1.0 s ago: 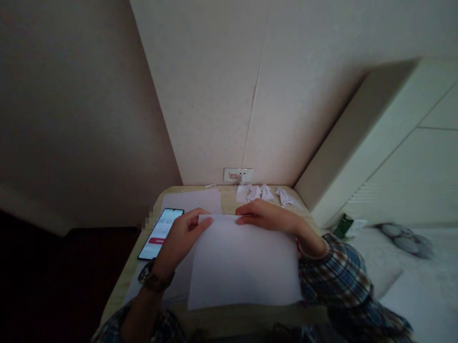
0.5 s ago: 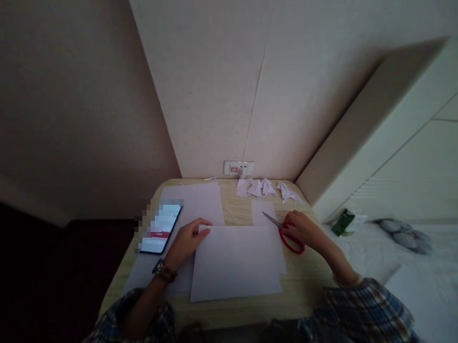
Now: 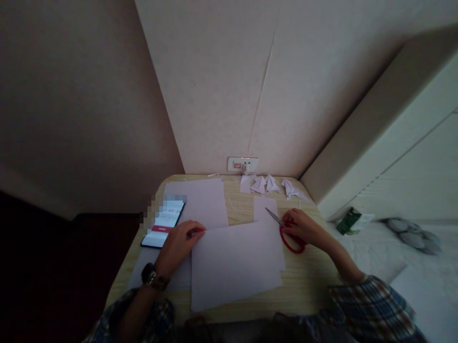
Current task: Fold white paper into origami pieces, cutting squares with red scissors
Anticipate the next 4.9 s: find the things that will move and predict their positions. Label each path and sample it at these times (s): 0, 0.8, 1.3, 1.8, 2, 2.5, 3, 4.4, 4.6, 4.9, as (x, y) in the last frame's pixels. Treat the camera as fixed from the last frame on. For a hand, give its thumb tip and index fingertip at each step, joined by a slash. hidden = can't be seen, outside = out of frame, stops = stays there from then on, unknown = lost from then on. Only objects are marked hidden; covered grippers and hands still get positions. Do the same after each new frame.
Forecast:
white paper sheet: (237, 263) (219, 266) (217, 268) (218, 268) (213, 273) (213, 272) (176, 290) (211, 274) stops
red scissors: (286, 232) (213, 215) (206, 215) (219, 211) (224, 210) (223, 210) (221, 210) (214, 215) hidden hidden
left hand: (203, 231)/(206, 233) (189, 237)/(190, 237) (187, 238)/(191, 237) (184, 238)/(188, 239) (177, 242)/(180, 240) (179, 241)/(184, 241) (143, 249)/(147, 248) (178, 240)/(182, 241) stops
right hand: (283, 228)/(284, 224) (206, 212)/(209, 213) (197, 213)/(200, 208) unknown

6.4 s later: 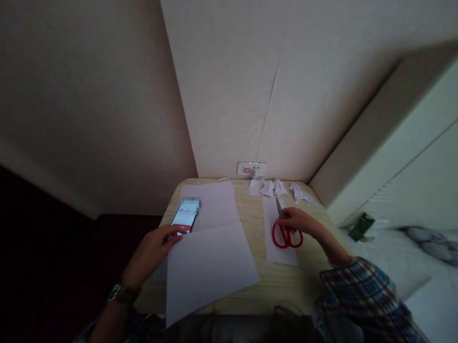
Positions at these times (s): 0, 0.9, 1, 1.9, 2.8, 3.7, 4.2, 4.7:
white paper sheet: (211, 268) (241, 246) (245, 248) (267, 249) (265, 272) (265, 258) (262, 254) (250, 246)
left hand: (183, 234)/(188, 233) (186, 202)/(191, 204) (187, 204)/(194, 205) (232, 228)/(237, 222) (267, 244)/(268, 254) (232, 237)/(232, 247) (214, 230)/(216, 236) (208, 221)/(208, 224)
right hand: (275, 221)/(276, 220) (282, 213)/(281, 211) unknown

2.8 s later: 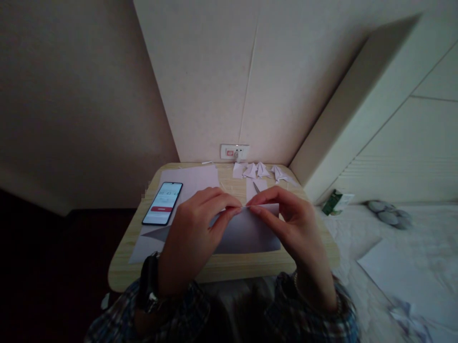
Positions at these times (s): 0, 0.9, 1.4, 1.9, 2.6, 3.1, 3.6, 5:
white paper sheet: (236, 229) (238, 218) (236, 217) (224, 210) (211, 214) (220, 222) (218, 219) (230, 214)
left hand: (239, 202)/(241, 213) (207, 204)/(207, 213) (190, 200)/(192, 206) (182, 190)/(182, 193) (204, 194)/(206, 198) (194, 191)/(212, 198) (207, 195)/(212, 204) (187, 201)/(198, 203)
right hand: (251, 206)/(252, 208) (287, 192)/(290, 196) (281, 191)/(284, 194) unknown

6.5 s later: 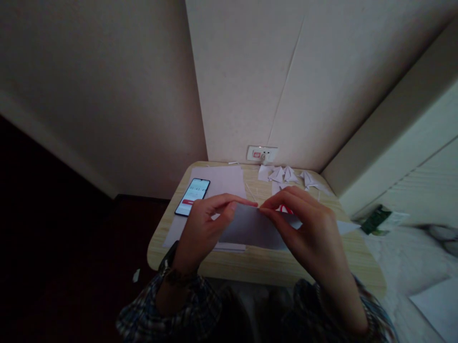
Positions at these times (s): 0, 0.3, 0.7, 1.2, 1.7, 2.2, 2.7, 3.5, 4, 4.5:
white paper sheet: (259, 227) (259, 221) (257, 228) (256, 227) (264, 229) (273, 224) (255, 220) (253, 210) (259, 214) (246, 204)
left hand: (236, 202)/(256, 205) (236, 201)/(255, 203) (249, 206)/(253, 208) (249, 206)/(255, 209) (252, 207)/(259, 208) (253, 204)/(257, 208) (234, 199)/(238, 205) (218, 189)/(221, 186) (250, 198)/(254, 204) (226, 189)/(227, 192)
right hand: (264, 207)/(265, 216) (266, 205)/(267, 214) (261, 210)/(260, 214) (263, 210)/(260, 214) (266, 209)/(263, 213) (265, 210)/(260, 211) (273, 210)/(269, 214) (285, 203)/(283, 207) (273, 205)/(270, 209) (317, 198)/(316, 200)

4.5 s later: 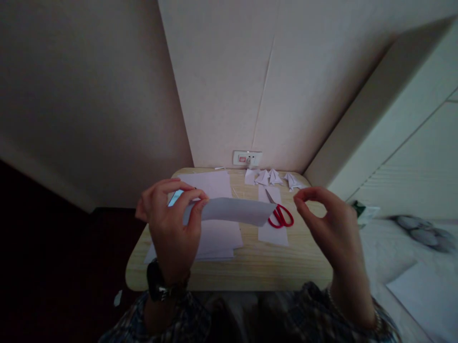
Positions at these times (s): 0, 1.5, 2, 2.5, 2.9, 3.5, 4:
white paper sheet: (225, 210) (263, 221) (273, 239) (274, 222) (259, 221) (238, 209) (247, 200)
left hand: (205, 196)/(207, 199) (232, 209)/(235, 198) (237, 217)/(238, 226) (215, 218)/(216, 220) (233, 210)/(231, 219) (203, 199)/(208, 204) (233, 224)/(209, 187)
right hand: (295, 199)/(294, 201) (292, 198)/(294, 206) (309, 196)/(311, 200) (319, 197)/(322, 204) (291, 197)/(291, 198) (269, 216)/(276, 230) (265, 218)/(261, 220)

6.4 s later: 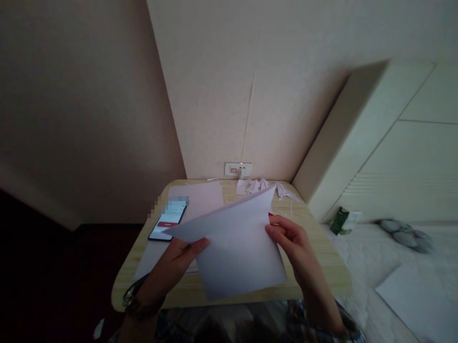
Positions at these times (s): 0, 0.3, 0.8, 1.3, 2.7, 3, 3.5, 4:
white paper sheet: (238, 246) (236, 266) (233, 257) (249, 242) (229, 246) (227, 250) (231, 251) (233, 253)
left hand: (209, 236)/(214, 234) (219, 260)/(234, 240) (206, 250)/(221, 229) (217, 243)/(234, 223) (233, 237)/(225, 210) (229, 225)/(219, 219) (233, 228)/(222, 229) (234, 230)/(223, 231)

